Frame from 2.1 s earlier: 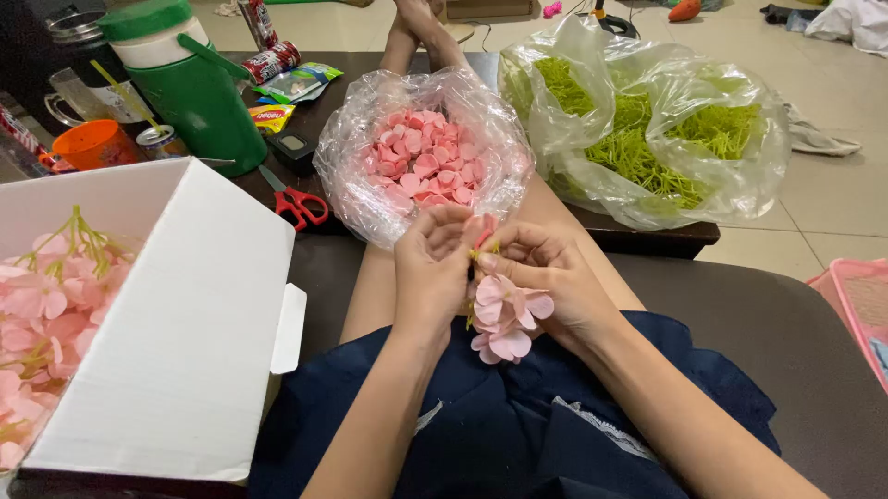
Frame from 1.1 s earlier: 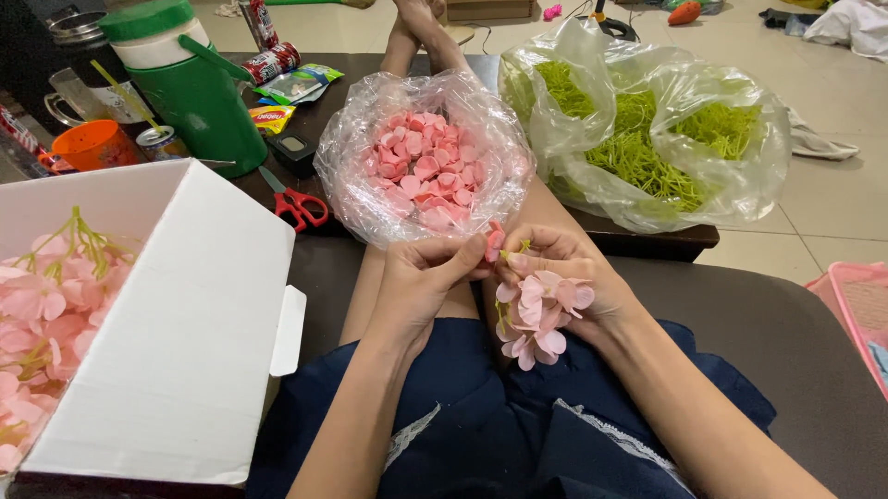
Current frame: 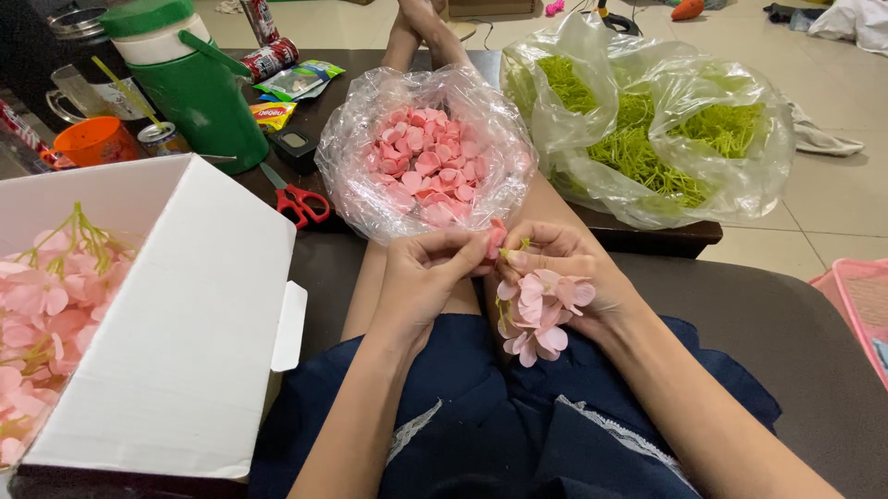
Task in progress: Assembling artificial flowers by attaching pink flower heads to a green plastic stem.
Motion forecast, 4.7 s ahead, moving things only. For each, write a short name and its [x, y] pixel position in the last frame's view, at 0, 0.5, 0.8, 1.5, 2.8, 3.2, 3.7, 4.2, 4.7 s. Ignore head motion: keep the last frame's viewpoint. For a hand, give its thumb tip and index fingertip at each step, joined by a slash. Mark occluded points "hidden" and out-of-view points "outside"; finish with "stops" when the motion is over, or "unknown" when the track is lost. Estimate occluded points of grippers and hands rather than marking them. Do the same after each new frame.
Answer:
pink flower sprig with green stem: [537, 305] [518, 312] [515, 299] [507, 296] [511, 308] [519, 310] [515, 307] [517, 306] [524, 298]
left hand: [482, 242]/[492, 240] [482, 243]/[483, 248] [437, 230]/[438, 237] [459, 228]/[435, 225] [477, 243]/[444, 241] [474, 254]/[447, 249] [469, 243]/[468, 240] [463, 241]/[456, 233] [443, 243]/[439, 216]
right hand: [515, 251]/[514, 260] [496, 284]/[479, 226] [496, 269]/[494, 251] [493, 249]/[480, 201] [493, 264]/[475, 219] [499, 264]/[476, 222] [495, 261]/[483, 250] [496, 264]/[486, 251] [511, 251]/[507, 247]

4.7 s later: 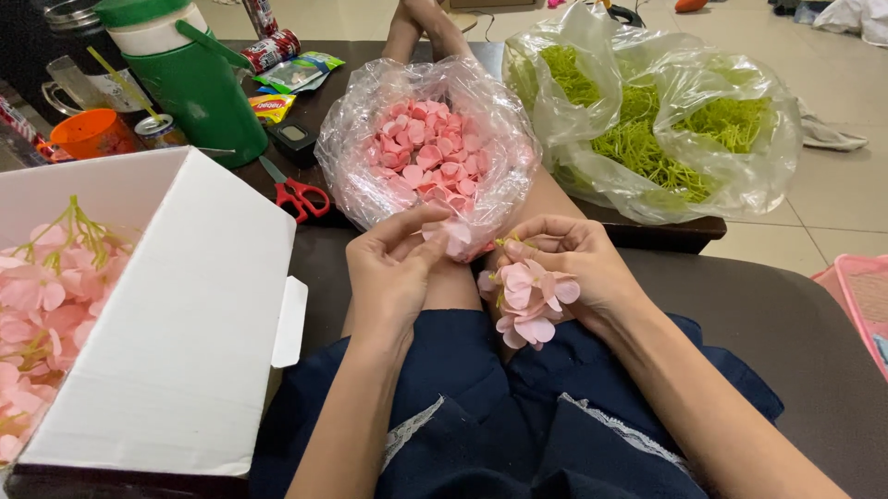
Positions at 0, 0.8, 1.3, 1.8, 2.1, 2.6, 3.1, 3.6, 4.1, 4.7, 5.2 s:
pink flower sprig with green stem: [527, 294] [530, 300] [531, 288] [520, 297] [520, 297] [516, 297] [511, 301] [507, 303] [514, 298] [561, 268] [573, 275]
left hand: [446, 237]/[442, 210] [492, 238]/[494, 245] [490, 242]/[479, 234] [490, 249]/[489, 228] [492, 253]/[491, 228] [490, 254]/[490, 226] [491, 260]/[491, 231] [491, 263]/[488, 229] [486, 250]/[485, 230] [450, 259]/[452, 250] [495, 311]/[492, 278]
right hand: [515, 246]/[511, 242] [511, 246]/[505, 253] [519, 239]/[509, 239] [505, 246]/[509, 253] [503, 245]/[508, 253] [503, 247]/[508, 255] [498, 250]/[500, 257] [496, 254]/[494, 254] [498, 248]/[496, 249] [560, 215]/[553, 218] [561, 223]/[557, 225]

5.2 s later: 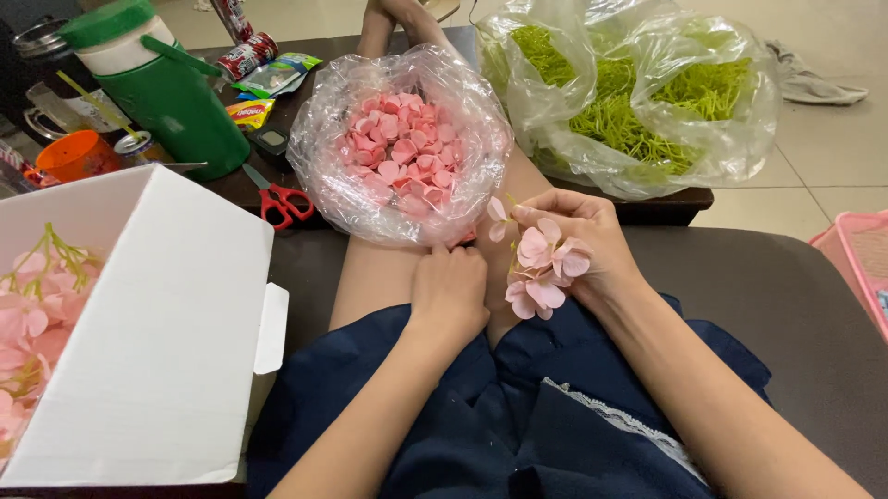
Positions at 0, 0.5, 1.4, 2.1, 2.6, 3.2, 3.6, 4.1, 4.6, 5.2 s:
pink flower sprig with green stem: [541, 263] [540, 267] [524, 267] [501, 278] [504, 280] [502, 292] [500, 290] [514, 296] [497, 296] [500, 288]
small pink flower head: hidden hidden [451, 262] [420, 261] [415, 246] [422, 252] [416, 252] hidden hidden [446, 240]
left hand: [473, 305]/[467, 272] [476, 273]/[476, 271] [446, 234]/[443, 251] [426, 214]/[419, 233] [433, 227]/[451, 222] [467, 230]/[464, 238] [462, 220]/[449, 231] [425, 218]/[443, 224] [433, 220]/[461, 220] [436, 237]/[438, 222]
right hand: [525, 212]/[522, 215] [522, 215]/[520, 215] [517, 213]/[512, 216] [486, 231]/[485, 232] [488, 229]/[485, 228] [478, 246]/[477, 249] [481, 238]/[478, 239] [489, 242]/[480, 248] [473, 245]/[468, 246] [484, 237]/[480, 237]

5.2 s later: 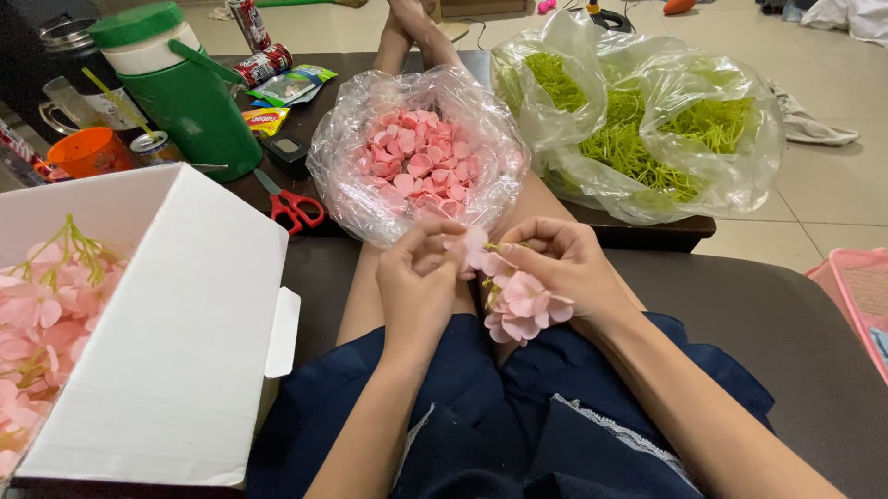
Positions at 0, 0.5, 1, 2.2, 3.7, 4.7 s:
pink flower sprig with green stem: [520, 299] [506, 307] [503, 307] [492, 306] [492, 302] [483, 300]
small pink flower head: [472, 249] [465, 254] [471, 262] [468, 270] [468, 242] [464, 241]
left hand: [460, 247]/[463, 232] [473, 256]/[471, 236] [476, 265]/[479, 238] [476, 273]/[480, 241] [468, 246]/[459, 226] [467, 241]/[466, 240]
right hand: [507, 249]/[503, 249] [491, 258]/[494, 260] [491, 258]/[494, 260] [483, 258]/[487, 259] [485, 258]/[491, 259] [479, 255]/[489, 246]

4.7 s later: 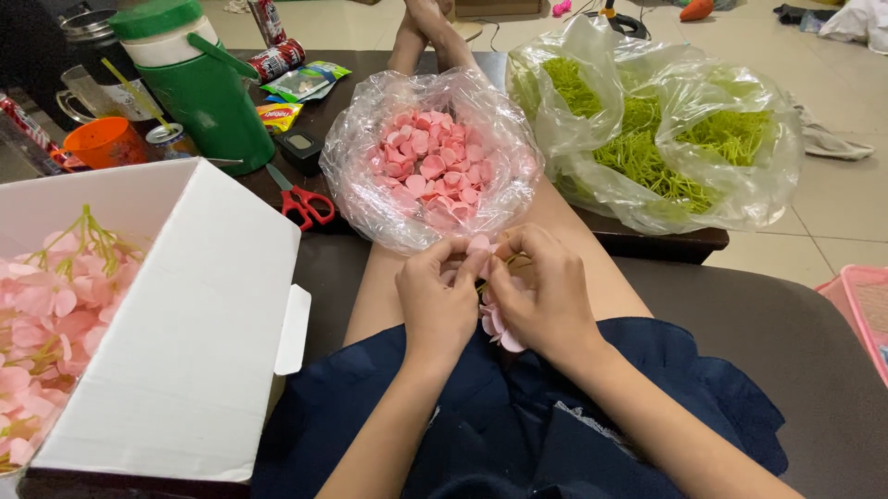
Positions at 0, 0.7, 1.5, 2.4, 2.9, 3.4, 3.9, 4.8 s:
pink flower sprig with green stem: [497, 308] [504, 302] [505, 282] [500, 286] [496, 288] [507, 289] [499, 296] [489, 298]
small pink flower head: [479, 248] [476, 250] [481, 250] [482, 257] [482, 260] [484, 257] [473, 267] [464, 273]
left hand: [482, 248]/[481, 247] [467, 237]/[475, 241] [475, 253]/[478, 242] [480, 261]/[476, 256] [470, 265]/[471, 280] [459, 244]/[470, 252] [471, 267]/[476, 240] [472, 274]/[474, 261]
right hand: [494, 263]/[504, 254] [496, 260]/[495, 255] [501, 265]/[506, 249] [503, 265]/[501, 252] [486, 289]/[488, 266] [508, 258]/[513, 244] [490, 284]/[494, 268] [485, 289]/[479, 275]

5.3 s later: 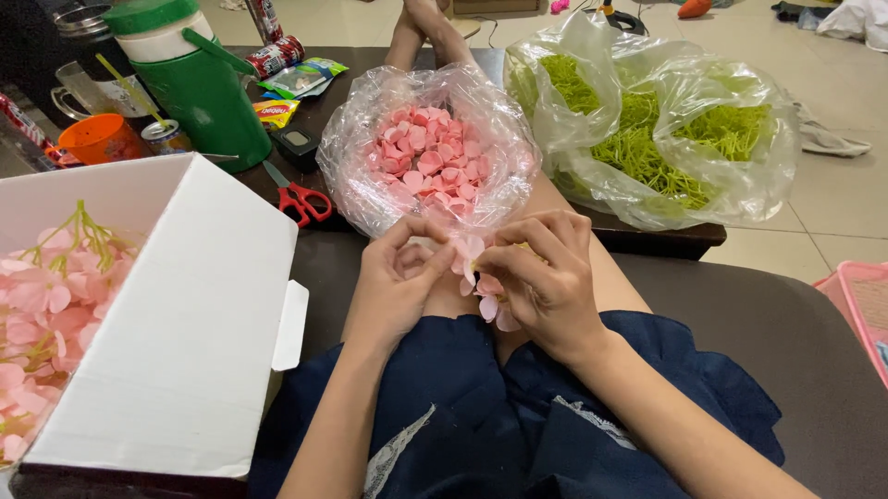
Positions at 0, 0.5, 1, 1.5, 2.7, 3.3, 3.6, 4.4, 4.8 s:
pink flower sprig with green stem: [487, 286] [488, 281] [485, 284] [485, 285] [514, 239] [517, 259] [535, 263] [542, 273] [472, 229]
left hand: [454, 251]/[448, 242] [457, 267]/[455, 253] [463, 266]/[467, 249] [450, 268]/[460, 253] [495, 266]/[447, 219] [482, 250]/[480, 233] [513, 274]/[507, 249] [508, 278]/[518, 256] [470, 245]/[456, 242]
right hand: [481, 276]/[485, 260] [479, 287]/[488, 261] [480, 289]/[486, 263] [489, 272]/[490, 260] [536, 232]/[535, 197] [533, 246]/[522, 212] [547, 226]/[532, 222] [540, 218]/[506, 225] [595, 200]/[607, 181]

